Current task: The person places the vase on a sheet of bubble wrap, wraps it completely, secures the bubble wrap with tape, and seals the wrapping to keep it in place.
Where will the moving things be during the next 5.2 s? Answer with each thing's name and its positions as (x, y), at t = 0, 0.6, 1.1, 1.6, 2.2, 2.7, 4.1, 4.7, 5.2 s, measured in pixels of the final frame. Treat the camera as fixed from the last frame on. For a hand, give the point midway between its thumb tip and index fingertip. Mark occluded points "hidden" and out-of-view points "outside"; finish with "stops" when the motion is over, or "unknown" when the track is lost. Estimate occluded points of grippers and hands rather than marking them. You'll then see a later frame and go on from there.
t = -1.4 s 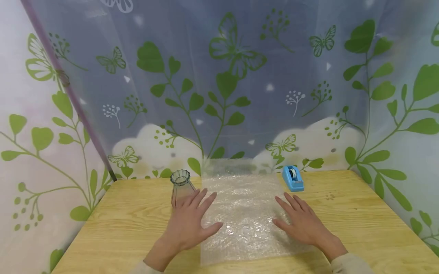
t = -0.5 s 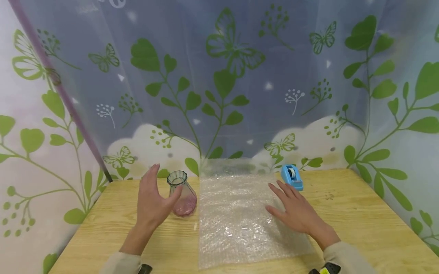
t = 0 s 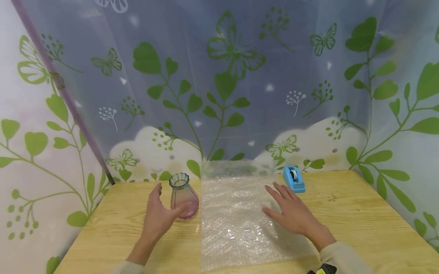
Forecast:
pink and blue glass vase: (183, 196) (183, 196) (183, 196) (184, 195) (183, 196) (185, 194) (209, 194) (229, 205) (240, 213)
left hand: (176, 190) (184, 198) (186, 201) (185, 201) (186, 202) (188, 202) (205, 198) (216, 206) (224, 211)
right hand: (263, 194) (260, 198) (261, 202) (263, 203) unknown

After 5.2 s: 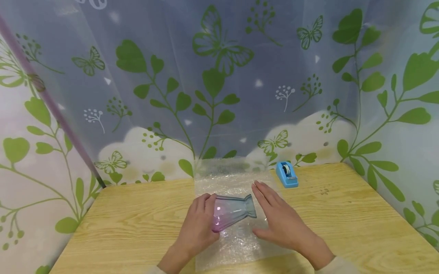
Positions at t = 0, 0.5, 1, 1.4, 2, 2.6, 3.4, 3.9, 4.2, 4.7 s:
pink and blue glass vase: (232, 212) (238, 214) (244, 216) (248, 216) (250, 219) (258, 230) stops
left hand: (217, 209) (223, 210) (228, 213) (231, 211) (235, 216) (241, 229) (238, 232) (238, 229) (238, 230) (241, 229)
right hand: (251, 203) (240, 209) (235, 213) (237, 212) (242, 215) (248, 228) (249, 231) (248, 230) (247, 230) (245, 228)

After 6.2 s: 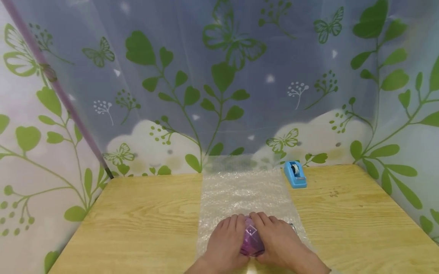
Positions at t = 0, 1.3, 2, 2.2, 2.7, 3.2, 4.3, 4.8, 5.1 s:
pink and blue glass vase: (262, 235) (261, 237) (263, 230) (263, 229) (262, 227) (262, 227) (260, 225) stops
left hand: (243, 230) (245, 237) (246, 228) (247, 222) (244, 223) (245, 225) (242, 223) stops
right hand: (250, 230) (249, 234) (250, 227) (250, 224) (249, 222) (250, 223) (249, 216) (249, 212) (247, 218)

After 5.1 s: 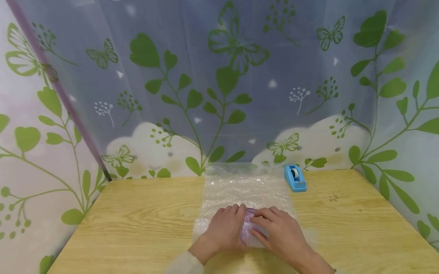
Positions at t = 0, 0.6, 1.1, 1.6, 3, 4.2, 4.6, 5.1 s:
pink and blue glass vase: (261, 227) (261, 225) (260, 223) (260, 220) (259, 221) (260, 240) (260, 243) (261, 251)
clear bubble wrap sheet: (248, 209) (248, 209) (247, 207) (246, 205) (244, 206) (247, 221) (247, 223) (247, 230)
left hand: (243, 225) (250, 224) (250, 222) (247, 219) (241, 215) (243, 235) (244, 239) (245, 247)
right hand: (249, 222) (251, 221) (248, 215) (249, 223) (249, 213) (247, 235) (243, 242) (244, 249)

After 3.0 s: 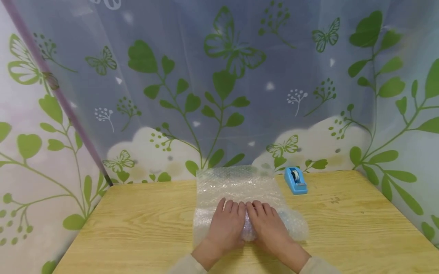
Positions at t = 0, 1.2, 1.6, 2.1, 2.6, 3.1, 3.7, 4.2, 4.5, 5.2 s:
pink and blue glass vase: (259, 224) (259, 243) (260, 246) (261, 255) (260, 251) (260, 247) (258, 244) (258, 244) (256, 244) (260, 242)
clear bubble wrap sheet: (244, 209) (247, 224) (246, 226) (246, 233) stops
left hand: (241, 218) (243, 238) (244, 242) (244, 250) (244, 252) (245, 250) (242, 239) stops
right hand: (249, 216) (246, 238) (242, 246) (244, 252) (249, 252) (250, 247) (247, 243) (247, 240) (248, 240) (250, 235)

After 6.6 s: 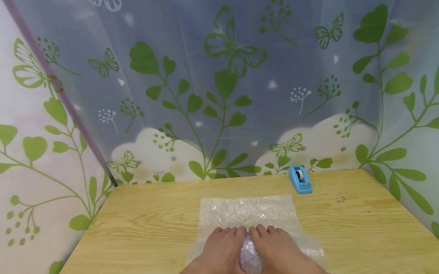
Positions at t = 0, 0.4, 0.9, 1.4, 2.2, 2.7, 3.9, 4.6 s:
pink and blue glass vase: (261, 254) (262, 256) (261, 254) (262, 252) (262, 252) (261, 250) (256, 243) (255, 242)
left hand: (248, 250) (248, 253) (246, 251) (246, 249) (246, 250) (244, 252) (242, 240) (243, 234)

